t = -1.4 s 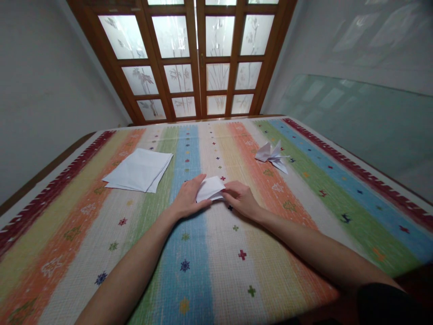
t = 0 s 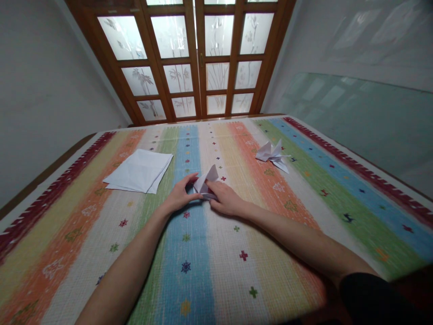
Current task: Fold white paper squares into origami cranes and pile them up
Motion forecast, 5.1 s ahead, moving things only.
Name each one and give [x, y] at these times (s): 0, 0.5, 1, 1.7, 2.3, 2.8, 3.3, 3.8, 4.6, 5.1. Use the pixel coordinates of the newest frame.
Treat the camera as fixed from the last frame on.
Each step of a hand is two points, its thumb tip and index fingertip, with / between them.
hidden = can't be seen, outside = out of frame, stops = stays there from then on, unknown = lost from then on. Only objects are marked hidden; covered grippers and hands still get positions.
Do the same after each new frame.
partly folded white origami paper: [206, 183] [206, 186] [207, 184] [210, 185] [207, 195] [209, 191] [207, 191] [206, 186] [209, 183] [205, 184]
left hand: [204, 197]/[200, 174] [204, 195]/[201, 176] [204, 191]/[201, 180] [200, 184]/[202, 177] [201, 184]/[206, 179] [203, 196]/[206, 179] [206, 196]/[205, 180] [203, 199]/[204, 186] [207, 202]/[203, 178] [207, 200]/[198, 172]
right hand: [212, 200]/[201, 185] [206, 205]/[202, 197] [209, 202]/[207, 192] [215, 214]/[209, 209] [224, 198]/[212, 201] [219, 192]/[221, 196] [215, 195]/[217, 196] [211, 187]/[211, 190] [213, 185]/[227, 158] [205, 180]/[202, 173]

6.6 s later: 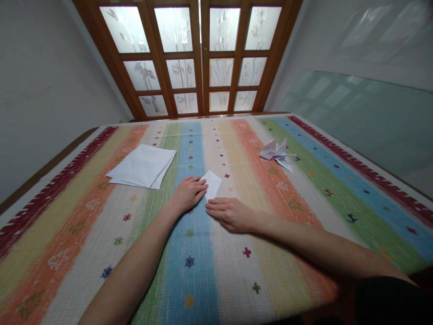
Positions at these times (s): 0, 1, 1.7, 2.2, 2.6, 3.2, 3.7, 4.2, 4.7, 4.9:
partly folded white origami paper: [212, 185] [209, 188] [214, 187] [222, 181] [225, 194] [222, 193] [219, 200] stops
left hand: [205, 191]/[209, 189] [216, 202]/[209, 180] [214, 184]/[216, 173] [215, 197]/[214, 181] [219, 204]/[217, 190] [214, 196]/[215, 197] [208, 199]/[211, 200] [211, 197]/[208, 199] [208, 191]/[204, 197] [209, 191]/[204, 197]
right hand: [217, 221]/[204, 216] [209, 194]/[206, 176] [211, 247]/[202, 215] [233, 197]/[230, 193] [235, 191]/[226, 183] [236, 190]/[222, 182] [229, 198]/[219, 196] [225, 194]/[226, 196] [223, 188]/[227, 192] [223, 188]/[227, 192]

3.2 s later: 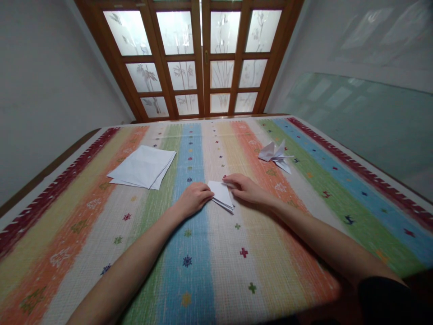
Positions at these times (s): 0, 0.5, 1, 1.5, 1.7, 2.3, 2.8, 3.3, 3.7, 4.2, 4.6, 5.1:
left hand: [213, 197]/[214, 198] [207, 199]/[210, 201] [210, 198]/[207, 200] [207, 192]/[203, 198] [208, 192]/[203, 198] [208, 193]/[203, 195] [208, 191]/[207, 188] [206, 186]/[208, 183] [207, 196]/[212, 199] [210, 194]/[211, 185] [210, 192]/[211, 193] [210, 194]/[210, 195]
right hand: [234, 190]/[221, 183] [228, 198]/[218, 197] [223, 195]/[224, 197] [222, 188]/[226, 193] [222, 189]/[226, 193] [223, 191]/[224, 189] [221, 192]/[222, 191] [225, 185]/[224, 186] [228, 193]/[222, 198] [226, 194]/[225, 186] [229, 191]/[228, 192] [229, 192]/[224, 194]

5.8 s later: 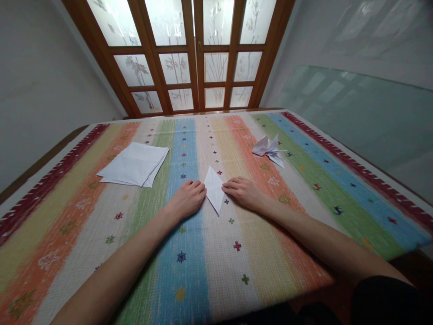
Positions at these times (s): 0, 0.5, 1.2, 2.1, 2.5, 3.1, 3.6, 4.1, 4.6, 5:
partly folded white origami paper: [214, 190] [214, 189] [212, 188] [215, 183] [222, 184] [215, 190] [215, 194] [218, 191] [215, 192] [214, 192]
left hand: [205, 197]/[202, 196] [222, 223]/[217, 194] [213, 247]/[223, 215] [213, 186]/[210, 189] [208, 175]/[205, 175] [216, 185]/[214, 177] [218, 190]/[222, 181] [214, 196]/[215, 190] [208, 196]/[205, 201] [206, 194]/[203, 199]
right hand: [226, 192]/[221, 191] [230, 194]/[221, 192] [217, 193]/[214, 178] [220, 191]/[218, 193] [230, 178]/[226, 181] [231, 192]/[221, 188] [225, 201]/[221, 201] [224, 197]/[222, 199] [220, 192]/[223, 198] [220, 190]/[225, 194]

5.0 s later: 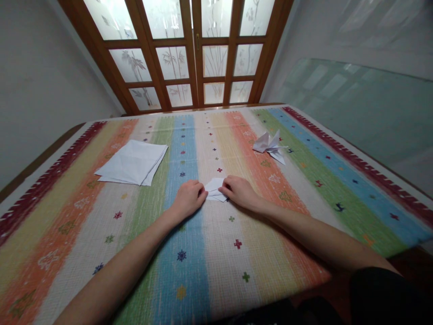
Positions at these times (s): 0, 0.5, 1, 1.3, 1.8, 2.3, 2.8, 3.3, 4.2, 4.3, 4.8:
left hand: [206, 192]/[203, 197] [203, 192]/[203, 191] [210, 197]/[219, 196] [206, 196]/[213, 184] [204, 192]/[205, 192] [205, 192]/[203, 194] [203, 188]/[203, 186] [229, 222]/[224, 193] stops
right hand: [220, 188]/[225, 192] [230, 189]/[230, 189] [234, 186]/[230, 186] [223, 191]/[226, 193] [226, 193]/[226, 197] [222, 192]/[225, 194] [221, 184]/[224, 185] [230, 185]/[234, 168] [216, 180]/[212, 177] stops

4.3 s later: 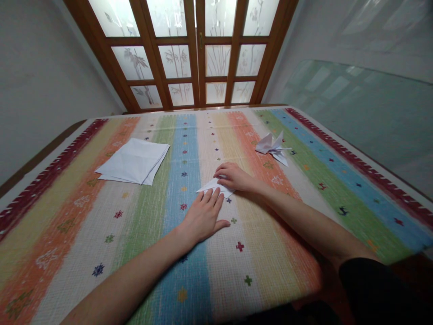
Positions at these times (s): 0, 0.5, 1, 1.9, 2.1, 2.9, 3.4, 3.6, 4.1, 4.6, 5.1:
left hand: [230, 223]/[224, 196] [231, 222]/[224, 197] [230, 223]/[223, 197] [230, 222]/[223, 197] [229, 222]/[222, 197] [226, 221]/[223, 199] [196, 182]/[195, 181] [215, 201]/[217, 184] [211, 192]/[209, 184] [201, 183]/[203, 186] [198, 186]/[202, 187]
right hand: [217, 181]/[214, 178] [218, 180]/[214, 180] [218, 181]/[216, 182] [223, 181]/[220, 185] [224, 185]/[220, 187] [228, 188]/[222, 186] [230, 189]/[222, 187] [230, 188]/[223, 186] [230, 192]/[228, 186] [223, 183]/[218, 175] [219, 182]/[219, 187]

